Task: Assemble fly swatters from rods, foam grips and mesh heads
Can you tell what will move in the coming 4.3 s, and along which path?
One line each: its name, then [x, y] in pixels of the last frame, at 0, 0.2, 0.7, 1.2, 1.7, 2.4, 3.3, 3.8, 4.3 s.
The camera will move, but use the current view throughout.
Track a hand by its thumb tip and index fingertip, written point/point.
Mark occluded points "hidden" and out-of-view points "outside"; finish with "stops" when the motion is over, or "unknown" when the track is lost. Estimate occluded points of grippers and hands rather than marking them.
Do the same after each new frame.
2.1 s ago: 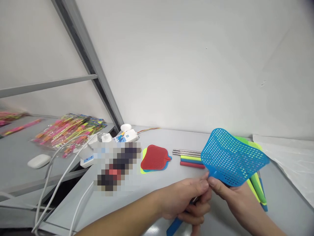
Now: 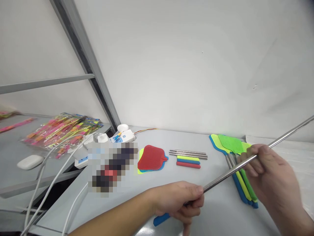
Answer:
blue telescopic fly swatter: [250, 159] [253, 150] [253, 156] [262, 160] [263, 158] [266, 160] [271, 155] [268, 162] [274, 136]
left hand: [205, 187]/[195, 206] [203, 186]/[194, 205] [203, 185]/[196, 203] [203, 188]/[197, 204] [201, 183]/[197, 201] [203, 186]/[195, 200] [201, 183]/[190, 197] [199, 181]/[189, 194] [200, 186]/[190, 202]
right hand: [254, 149]/[246, 153] [220, 168]/[214, 175] [241, 157]/[232, 164] unknown

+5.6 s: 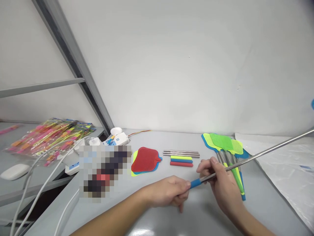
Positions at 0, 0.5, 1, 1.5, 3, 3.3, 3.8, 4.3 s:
blue telescopic fly swatter: [258, 155] [268, 154] [242, 155] [225, 152] [210, 155] [240, 152] [252, 151] [241, 157]
left hand: [191, 183]/[178, 198] [190, 179]/[177, 194] [187, 174]/[176, 189] [185, 170]/[176, 187] [186, 171]/[190, 186] [190, 178]/[203, 198] [191, 181]/[201, 200] [191, 181]/[201, 198]
right hand: [210, 158]/[198, 171] [213, 155]/[203, 171] [224, 150]/[214, 164] [214, 150]/[204, 154] [187, 173]/[184, 175] [224, 158]/[219, 167] [240, 152]/[245, 163] [234, 155]/[232, 152]

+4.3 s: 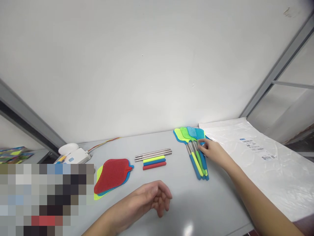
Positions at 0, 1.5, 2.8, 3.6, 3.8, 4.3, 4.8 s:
blue telescopic fly swatter: [200, 147] [187, 156] stops
red foam grip: [155, 166] [154, 171] [152, 182] [150, 186] [151, 187] [154, 188] [155, 190]
telescopic metal rod: hidden [155, 158] [159, 142] [148, 166] [148, 168] hidden hidden
left hand: [158, 187]/[170, 199] [142, 176]/[143, 176] [155, 183]/[151, 181] [153, 189]/[149, 188] [156, 188]/[148, 195] [159, 190]/[157, 194] [162, 194]/[160, 195]
right hand: [198, 145]/[197, 142] [151, 158]/[155, 158] [157, 146]/[156, 143] [147, 176]/[143, 174] [144, 176]/[138, 169] [137, 158]/[141, 175] [144, 162]/[150, 180]

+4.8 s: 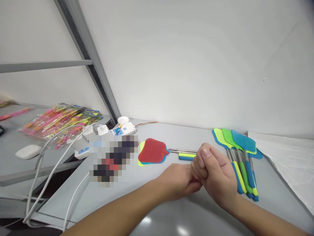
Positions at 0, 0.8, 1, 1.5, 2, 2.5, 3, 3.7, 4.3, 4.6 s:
red foam grip: [191, 178] [192, 181] [191, 181] [196, 178] [201, 180] [190, 196] [183, 211] [181, 209] [183, 224] [182, 222]
telescopic metal rod: hidden hidden hidden hidden [219, 156] [203, 155] [178, 167] [170, 154] [197, 165] [202, 169]
red mesh swatter head: [153, 151] [153, 151] [153, 151] [153, 151] [153, 151] [153, 151] [151, 154] [156, 141] [213, 135] [217, 140]
left hand: [199, 185]/[196, 185] [198, 188]/[190, 189] [197, 190]/[190, 187] [200, 194]/[186, 190] [205, 192]/[186, 196] [205, 172]/[200, 183] [175, 153]/[181, 178] [168, 154]/[179, 173] [196, 168]/[206, 180] [202, 170]/[210, 184]
right hand: [202, 148]/[203, 167] [205, 151]/[207, 170] [204, 150]/[205, 169] [220, 133]/[221, 152] [225, 123]/[229, 139] [204, 132]/[203, 146] [154, 139]/[156, 144] [154, 134]/[161, 135] [224, 133]/[215, 133] [231, 138]/[220, 133]

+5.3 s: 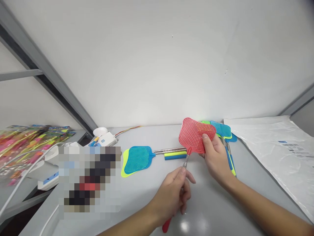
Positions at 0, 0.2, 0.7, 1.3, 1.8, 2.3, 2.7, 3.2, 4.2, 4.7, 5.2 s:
red foam grip: [167, 224] [166, 225] [161, 224] [159, 217] [156, 213] [159, 216] [154, 220] [150, 220] [146, 219] [141, 216] [142, 211]
telescopic metal rod: [184, 167] [183, 168] [182, 168] [174, 180] [175, 175] [191, 165] [184, 167] [194, 157] [197, 156] [200, 146] [203, 141]
red mesh swatter head: [196, 136] [196, 137] [194, 140] [192, 138] [197, 135] [225, 113] [216, 118] [243, 97] [246, 100] [253, 87] [260, 77]
left hand: [185, 167]/[193, 182] [184, 168]/[190, 186] [181, 166]/[182, 186] [180, 164]/[181, 183] [178, 161]/[185, 175] [182, 171]/[185, 191] [180, 166]/[184, 184] [182, 169]/[182, 187] [183, 168]/[182, 183] [181, 165]/[180, 181] [180, 166]/[178, 181]
right hand: [204, 134]/[198, 129] [202, 136]/[198, 130] [199, 140]/[195, 136] [198, 138]/[196, 141] [185, 148]/[185, 158] [216, 124]/[208, 130] [194, 142]/[189, 155] [211, 128]/[203, 138] [210, 129]/[201, 137] [204, 133]/[197, 145] [201, 139]/[196, 147]

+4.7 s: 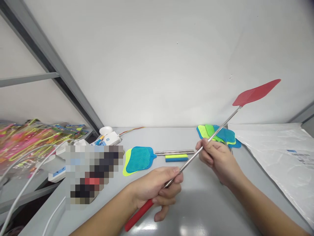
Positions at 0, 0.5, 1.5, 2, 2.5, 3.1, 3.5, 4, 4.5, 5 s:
red foam grip: [139, 214] [141, 209] [140, 210] [138, 209] [179, 175] [166, 170] [175, 172] [171, 169] [172, 166] [170, 164]
telescopic metal rod: [200, 150] [203, 145] [222, 141] [229, 140] [239, 148] [237, 151] [242, 140] [243, 149] [240, 140] [216, 145]
red mesh swatter head: [256, 94] [262, 85] [305, 73] hidden hidden hidden hidden hidden [307, 103] [280, 118]
left hand: [180, 167]/[179, 183] [180, 168]/[177, 183] [180, 174]/[177, 188] [182, 176]/[178, 190] [179, 169]/[182, 186] [172, 154]/[174, 165] [180, 161]/[176, 169] [176, 159]/[171, 166] [175, 159]/[170, 165] [173, 157]/[169, 163]
right hand: [205, 138]/[198, 149] [202, 143]/[197, 151] [223, 130]/[215, 141] [215, 134]/[213, 150] [259, 122]/[257, 137] [218, 143]/[208, 154] [213, 141]/[196, 143] [204, 150]/[186, 153] [239, 130]/[221, 129] [232, 131]/[212, 130]

